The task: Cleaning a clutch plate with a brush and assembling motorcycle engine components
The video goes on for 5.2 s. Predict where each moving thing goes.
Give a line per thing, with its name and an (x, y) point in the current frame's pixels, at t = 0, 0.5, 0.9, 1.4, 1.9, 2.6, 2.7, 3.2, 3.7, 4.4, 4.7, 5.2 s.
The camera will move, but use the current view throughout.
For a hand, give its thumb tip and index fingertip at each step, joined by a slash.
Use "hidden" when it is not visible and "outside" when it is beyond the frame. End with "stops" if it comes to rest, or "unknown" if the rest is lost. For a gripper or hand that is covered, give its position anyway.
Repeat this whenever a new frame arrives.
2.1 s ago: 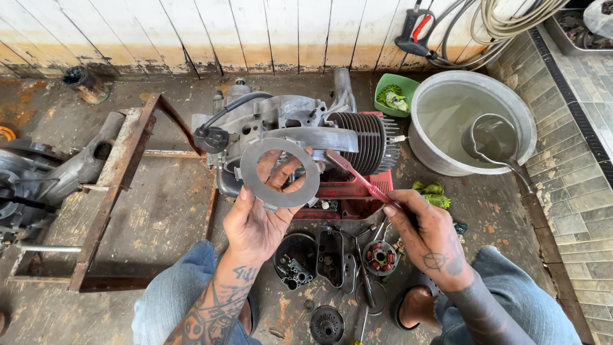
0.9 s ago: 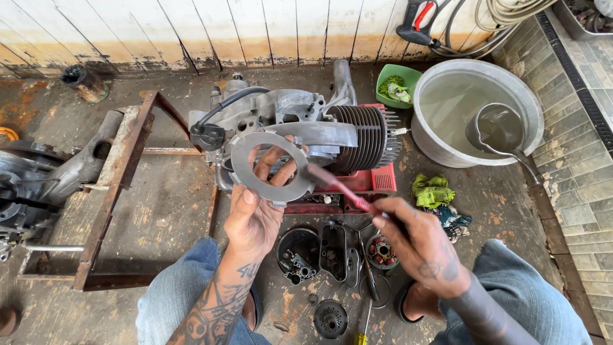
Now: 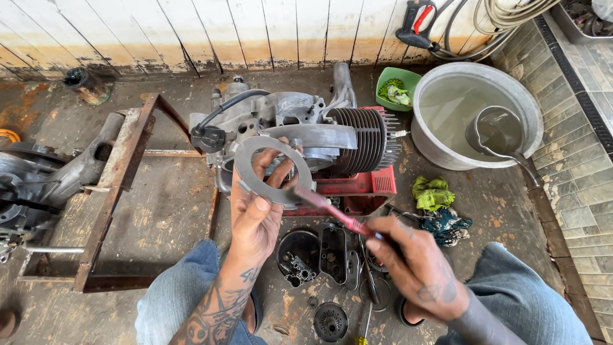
ring-shaped metal clutch plate: (273, 170) (276, 171) (279, 174) (277, 173) (300, 188) (323, 197) (324, 197) (340, 217) (338, 220) (332, 213) (328, 206) (323, 201)
red-handled brush: (343, 218) (344, 213) (340, 225) (345, 223) (344, 224) (345, 233) (347, 228) (356, 216) (360, 210) (362, 205) (363, 199) (363, 197)
left hand: (266, 202)/(260, 147) (270, 204)/(263, 146) (281, 212)/(264, 149) (291, 215)/(249, 150) (310, 232)/(281, 149) (331, 239)/(310, 159) (332, 236)/(309, 159) (336, 258)/(342, 198) (317, 248)/(344, 186) (308, 235)/(337, 179) (313, 241)/(325, 178) (307, 237)/(329, 175)
right hand: (371, 246)/(366, 231) (373, 241)/(368, 228) (368, 252)/(361, 240) (372, 250)/(365, 238) (371, 251)/(363, 236) (369, 261)/(363, 244) (370, 255)/(364, 242) (381, 246)/(376, 233) (383, 240)/(378, 224) (384, 237)/(380, 223) (383, 231)/(380, 219) (385, 232)/(382, 221)

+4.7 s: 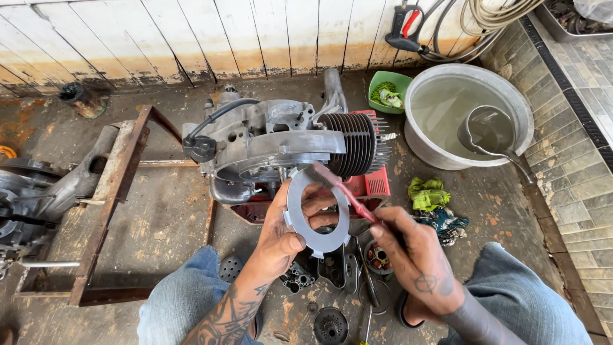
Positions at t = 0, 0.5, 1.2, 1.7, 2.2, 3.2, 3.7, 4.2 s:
ring-shaped metal clutch plate: (318, 210) (313, 206) (316, 206) (274, 183) (274, 181) (265, 179) (263, 176) (300, 192)
red-handled brush: (354, 201) (354, 200) (357, 198) (351, 207) (352, 202) (342, 227) (339, 234) (340, 235)
left hand: (304, 246)/(315, 182) (297, 241)/(319, 179) (298, 241)/(319, 181) (246, 208)/(275, 158) (251, 208)/(277, 153) (254, 213)/(257, 154) (285, 218)/(233, 167) (308, 233)/(282, 165)
right hand: (376, 232)/(372, 221) (377, 234)/(374, 223) (377, 231)/(375, 218) (374, 236)/(370, 220) (375, 231)/(372, 215) (361, 255)/(359, 240) (363, 260)/(355, 250) (361, 267)/(355, 248)

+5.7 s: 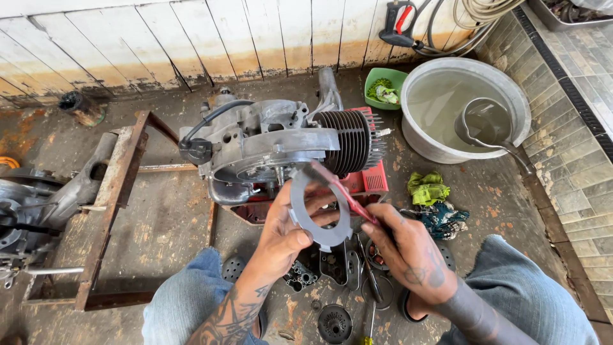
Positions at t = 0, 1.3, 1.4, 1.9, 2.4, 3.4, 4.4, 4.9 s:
ring-shaped metal clutch plate: (320, 206) (312, 198) (301, 193) (299, 190) (258, 188) (298, 242) (306, 234) (305, 233)
red-handled brush: (351, 200) (352, 201) (352, 201) (355, 195) (400, 170) (361, 238) (328, 222) (358, 193)
left hand: (310, 240)/(318, 181) (299, 227)/(308, 176) (286, 222)/(297, 176) (284, 221)/(294, 170) (245, 228)/(265, 158) (283, 235)/(290, 229) (290, 252)/(305, 235) (269, 229)/(304, 197)
right hand: (367, 230)/(366, 216) (371, 233)/(369, 213) (370, 232)/(369, 213) (374, 231)/(371, 211) (413, 201)/(408, 192) (377, 257)/(374, 245) (346, 246)/(342, 235) (373, 218)/(368, 204)

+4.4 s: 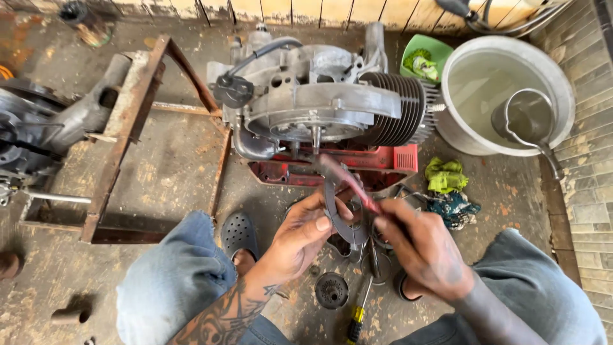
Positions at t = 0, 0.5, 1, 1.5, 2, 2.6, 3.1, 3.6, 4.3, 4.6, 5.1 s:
ring-shaped metal clutch plate: (345, 207) (346, 206) (370, 201) (381, 205) (382, 210) (382, 208) (381, 207) (377, 204) (371, 197) (373, 197) (376, 196)
red-handled brush: (364, 197) (403, 172) (453, 171) (432, 178) (416, 191) (406, 200) (416, 181) (412, 182) (405, 178) (389, 200) (411, 177)
left hand: (326, 224)/(341, 208) (311, 196)/(348, 167) (335, 162)/(398, 182) (354, 163)/(411, 195) (357, 172)/(410, 191) (355, 170)/(402, 191) (352, 169)/(407, 184) (347, 167)/(410, 182) (337, 163)/(396, 180) (338, 165)/(389, 181) (341, 164)/(394, 178)
right hand: (381, 226)/(377, 214) (416, 202)/(412, 186) (461, 174)/(456, 173) (437, 183)/(464, 162) (418, 198)/(436, 186) (413, 203)/(434, 188) (423, 189)/(445, 177) (419, 189)/(440, 178) (413, 185)/(434, 173) (395, 201)/(420, 190) (415, 183)/(440, 176)

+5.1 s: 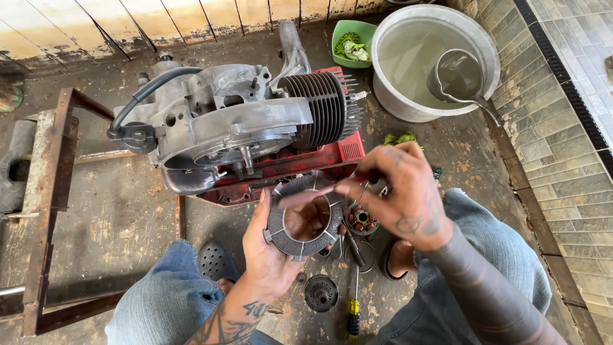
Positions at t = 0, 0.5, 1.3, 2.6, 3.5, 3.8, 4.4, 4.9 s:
ring-shaped metal clutch plate: (305, 216) (313, 217) (318, 216) (311, 213) (318, 218) (316, 218) (323, 229) (317, 227)
red-handled brush: (332, 188) (339, 186) (342, 197) (342, 189) (346, 191) (351, 186) (350, 186) (352, 194)
left hand: (261, 192)/(318, 193) (272, 194)/(326, 190) (272, 195)/(331, 193) (261, 193)/(331, 192) (273, 197)/(337, 195) (269, 198)/(326, 184) (286, 207)/(336, 202) (268, 209)/(329, 191)
right hand: (338, 192)/(360, 180) (347, 191)/(367, 175) (349, 200)/(366, 183) (348, 194)/(364, 181) (349, 200)/(368, 186) (360, 191)/(378, 182) (360, 192)/(379, 182) (359, 196)/(380, 187)

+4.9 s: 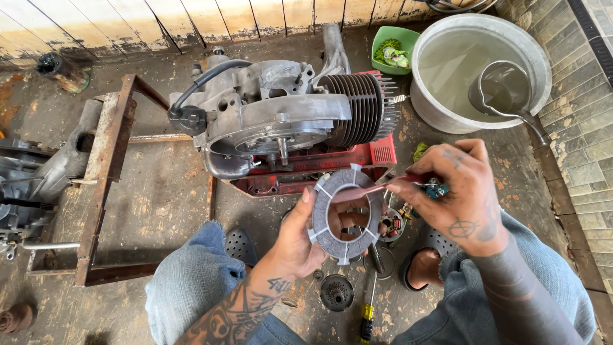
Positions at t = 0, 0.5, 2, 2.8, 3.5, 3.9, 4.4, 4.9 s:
ring-shaped metal clutch plate: (348, 214) (348, 209) (340, 203) (319, 186) (328, 192) (341, 179) (349, 185) (351, 201)
red-handled brush: (384, 186) (381, 178) (377, 199) (380, 203) (387, 201) (399, 193) (418, 198) (441, 201)
left hand: (304, 191)/(362, 183) (310, 192)/(353, 181) (305, 188)/(344, 179) (290, 214)/(305, 141) (273, 175)/(342, 167) (295, 159)/(357, 158) (308, 161)/(365, 166) (319, 174)/(370, 182)
right hand: (391, 188)/(414, 182) (387, 184)/(403, 185) (384, 201)/(405, 191) (387, 206)/(398, 204) (392, 207)/(415, 197) (403, 198)/(426, 186) (420, 200)/(446, 193) (440, 204)/(463, 202)

